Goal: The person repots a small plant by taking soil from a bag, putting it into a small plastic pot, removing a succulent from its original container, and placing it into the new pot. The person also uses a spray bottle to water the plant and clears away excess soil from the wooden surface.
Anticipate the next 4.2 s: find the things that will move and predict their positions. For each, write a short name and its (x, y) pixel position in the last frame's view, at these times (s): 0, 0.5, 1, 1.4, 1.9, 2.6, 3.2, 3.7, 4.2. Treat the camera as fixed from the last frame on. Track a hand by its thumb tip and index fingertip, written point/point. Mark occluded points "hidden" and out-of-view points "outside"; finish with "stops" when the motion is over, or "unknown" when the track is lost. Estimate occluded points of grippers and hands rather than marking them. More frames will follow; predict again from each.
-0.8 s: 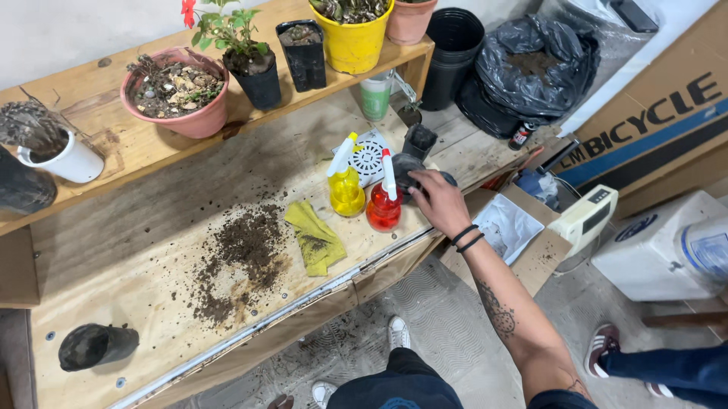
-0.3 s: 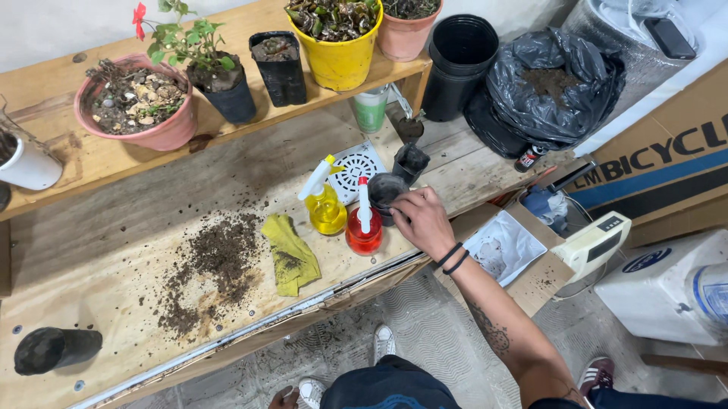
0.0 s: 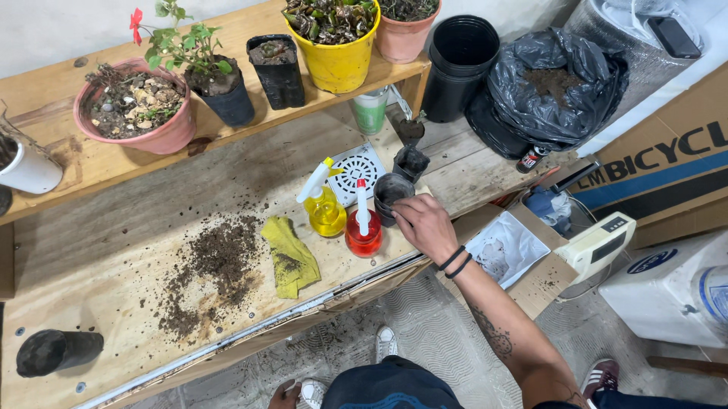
small round black plastic pot: (392, 193) (398, 190) (393, 184) (397, 172) (377, 154) (246, 274) (193, 295) (192, 285) (197, 284)
left hand: (302, 375)/(297, 375) (301, 369)/(296, 369) (303, 376)/(297, 376) (301, 374)/(295, 375) (314, 360)/(311, 359) (272, 298)/(217, 250) (214, 310)/(170, 285) (211, 306)/(162, 274) (216, 304)/(166, 277)
right hand: (392, 213)/(392, 206) (409, 212)/(394, 199) (399, 202)/(399, 192) (410, 184)/(407, 176) (412, 172)/(400, 171) (273, 273)/(262, 280) (267, 311)/(261, 306) (281, 318)/(280, 313) (255, 313)/(255, 299)

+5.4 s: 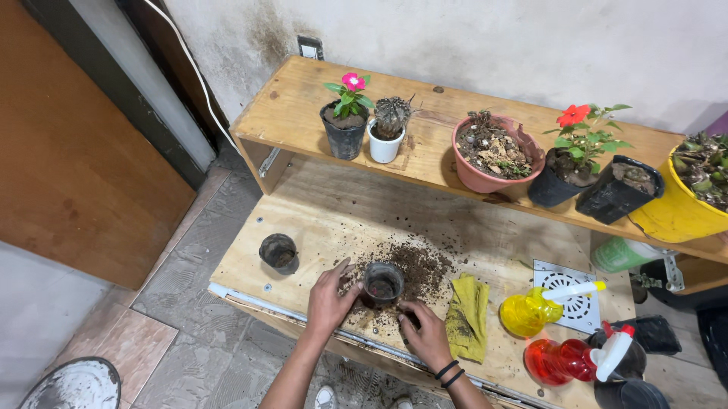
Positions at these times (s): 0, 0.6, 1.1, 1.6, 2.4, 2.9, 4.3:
pink-flowered plant in black pot: (345, 128) (345, 128) (346, 127) (335, 182) (336, 249) (339, 245) (343, 251)
left hand: (364, 283)/(349, 258) (351, 185)/(321, 150) (367, 148)/(331, 115) (356, 200)/(327, 163) (353, 263)/(333, 229) (354, 263)/(335, 235) (366, 306)/(357, 269)
right hand: (400, 316)/(400, 303) (404, 316)/(404, 306) (406, 314)/(407, 304) (409, 314)/(409, 305) (409, 312)/(407, 307) (409, 311)/(407, 306) (376, 307)/(401, 276)

